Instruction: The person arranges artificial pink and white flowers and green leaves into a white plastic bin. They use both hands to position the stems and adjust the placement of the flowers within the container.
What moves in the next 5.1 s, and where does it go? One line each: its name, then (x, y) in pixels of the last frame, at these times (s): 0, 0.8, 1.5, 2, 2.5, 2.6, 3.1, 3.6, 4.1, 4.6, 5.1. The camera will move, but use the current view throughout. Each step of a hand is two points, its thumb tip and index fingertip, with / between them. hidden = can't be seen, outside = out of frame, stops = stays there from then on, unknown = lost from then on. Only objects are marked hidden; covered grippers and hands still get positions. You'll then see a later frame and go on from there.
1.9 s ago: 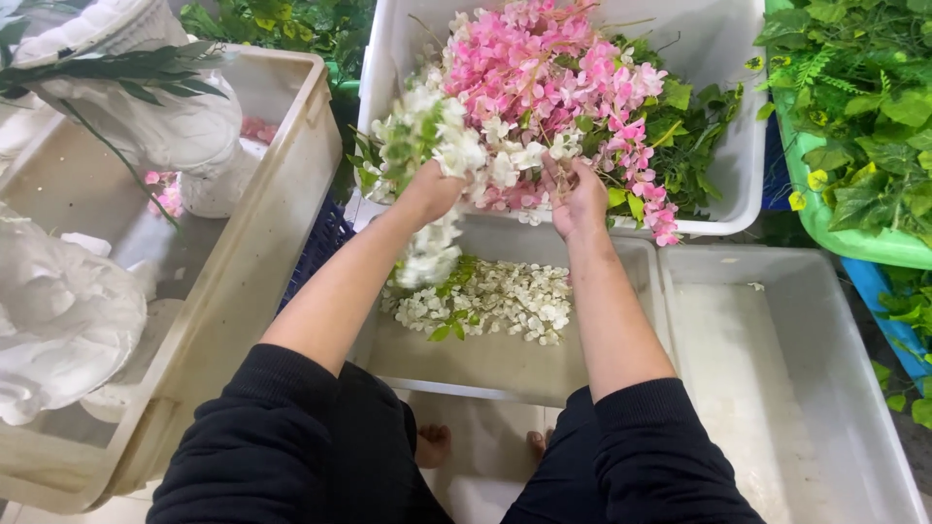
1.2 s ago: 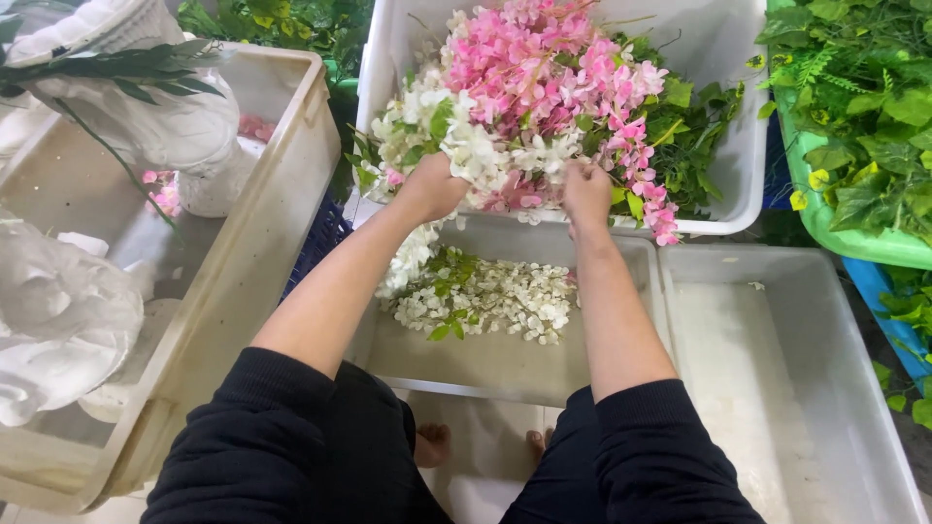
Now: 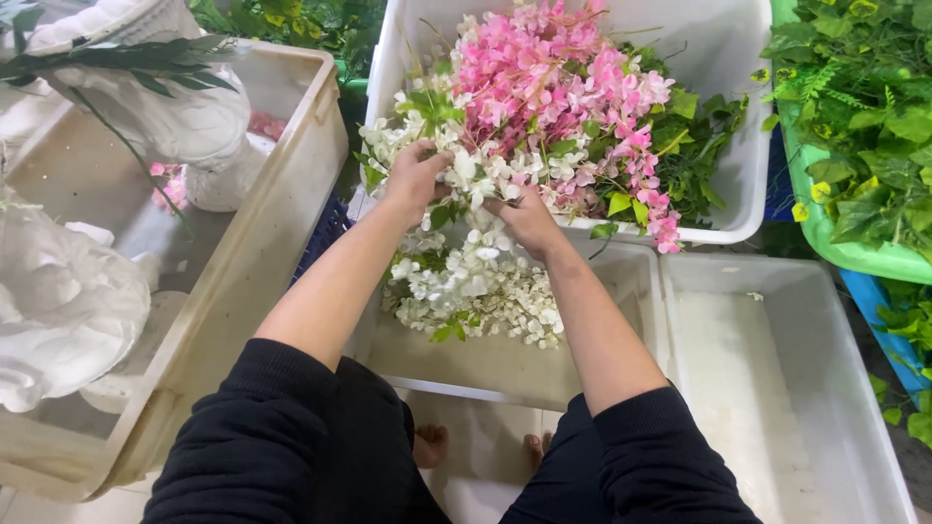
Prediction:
white artificial flower spray with green leaves: (473, 218) (533, 256) (519, 278) (554, 276) (573, 289) (562, 281) (539, 251) (534, 251) (561, 247) (527, 235) (516, 235)
left hand: (450, 153)/(440, 147) (539, 222)/(532, 203) (507, 223)/(502, 210) (470, 187)/(475, 179) (596, 221)/(572, 193) (596, 225)/(579, 216) (514, 150)/(517, 155) (543, 174)/(555, 183) (601, 264)/(573, 264) (514, 177)/(525, 192) (494, 173)/(501, 189)
right hand: (479, 203)/(475, 190) (547, 189)/(547, 183) (513, 238)/(522, 217) (629, 194)/(623, 188) (653, 189)/(631, 221) (635, 186)/(612, 224) (631, 196)/(623, 196) (542, 251)/(542, 232) (582, 201)/(584, 202) (515, 282)/(507, 267) (520, 340)/(534, 315)

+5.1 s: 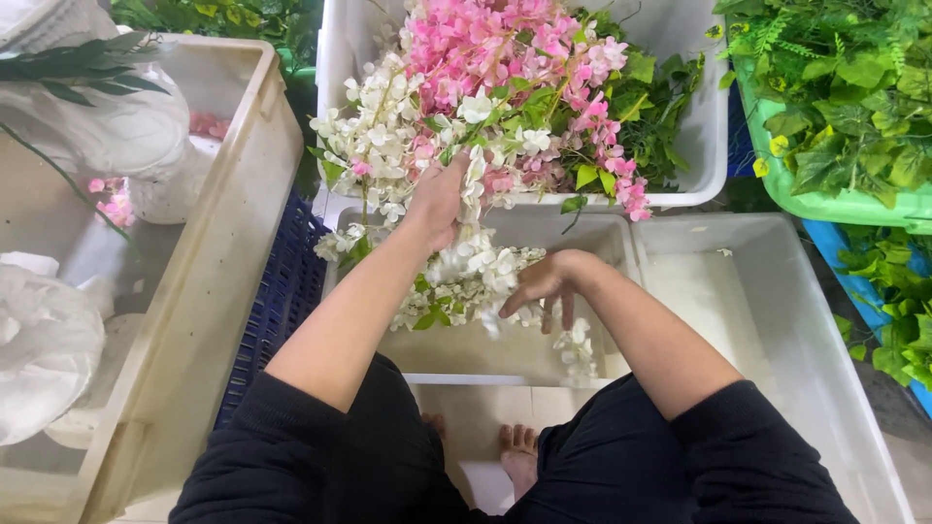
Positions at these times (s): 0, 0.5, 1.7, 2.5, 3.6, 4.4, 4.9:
white artificial flower spray with green leaves: (481, 218) (527, 218) (506, 237) (493, 236) (520, 229) (512, 236) (501, 241)
left hand: (451, 157)/(460, 173) (539, 219)/(527, 241) (481, 161)/(492, 161) (493, 168)/(507, 167) (487, 163)/(500, 172) (508, 194)/(506, 179) (493, 191)/(491, 187)
right hand: (496, 325)/(509, 296) (576, 151)/(558, 159) (551, 169)/(521, 187) (524, 191)/(517, 225) (566, 149)/(548, 191) (530, 180)/(521, 202) (531, 184)/(519, 190)

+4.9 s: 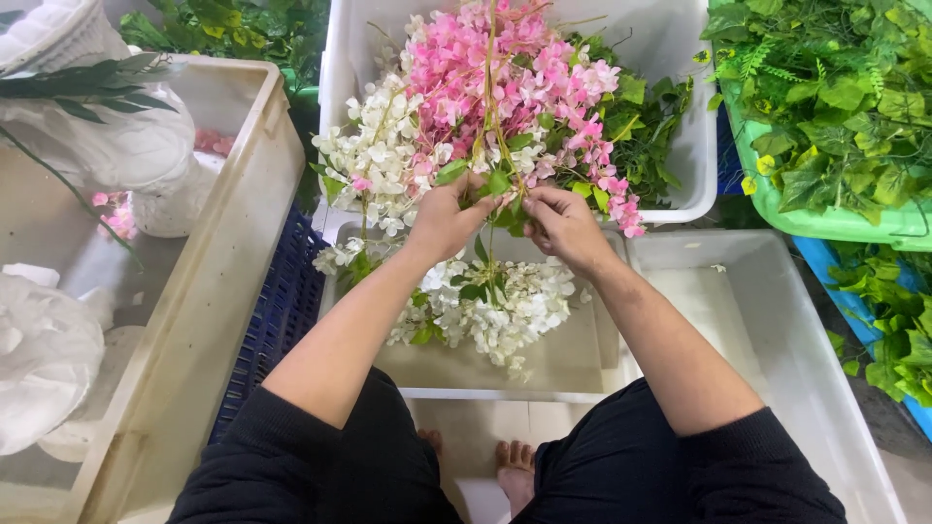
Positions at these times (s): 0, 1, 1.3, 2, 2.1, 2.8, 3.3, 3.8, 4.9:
white artificial flower spray with green leaves: (499, 255) (495, 255) (492, 262) (495, 262) (495, 262) (505, 245) (491, 259) (485, 222) (432, 212)
left hand: (492, 207)/(490, 203) (498, 203)/(493, 198) (504, 205)/(497, 200) (505, 201)/(496, 198) (508, 203)/(497, 199) (523, 242)/(519, 224) (513, 252)/(509, 239) (449, 245)/(449, 225) (466, 202)/(461, 213)
right hand: (529, 201)/(517, 206) (525, 209)/(516, 218) (486, 242)/(498, 239) (501, 232)/(495, 231) (501, 231)/(498, 238) (533, 190)/(529, 212) (526, 250)/(533, 233) (574, 236)/(578, 234) (473, 293)/(495, 214)

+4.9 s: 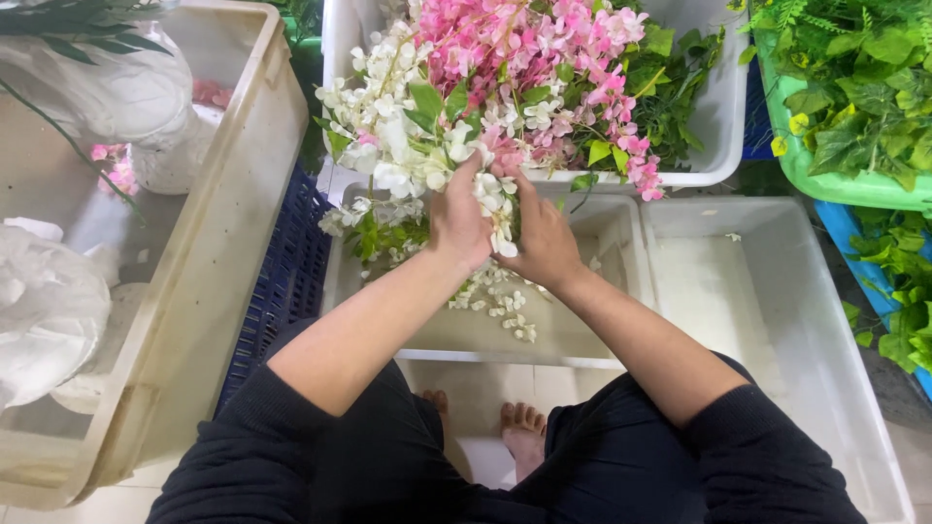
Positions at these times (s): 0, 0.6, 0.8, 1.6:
white artificial flower spray with green leaves: (444, 163) (462, 166) (460, 159) (497, 252)
left hand: (481, 150)/(474, 166) (447, 135)/(451, 143) (425, 119)/(430, 128) (515, 252)/(506, 177)
right hand: (485, 250)/(510, 166) (562, 182)/(557, 171) (579, 192)/(569, 148) (572, 239)/(568, 212)

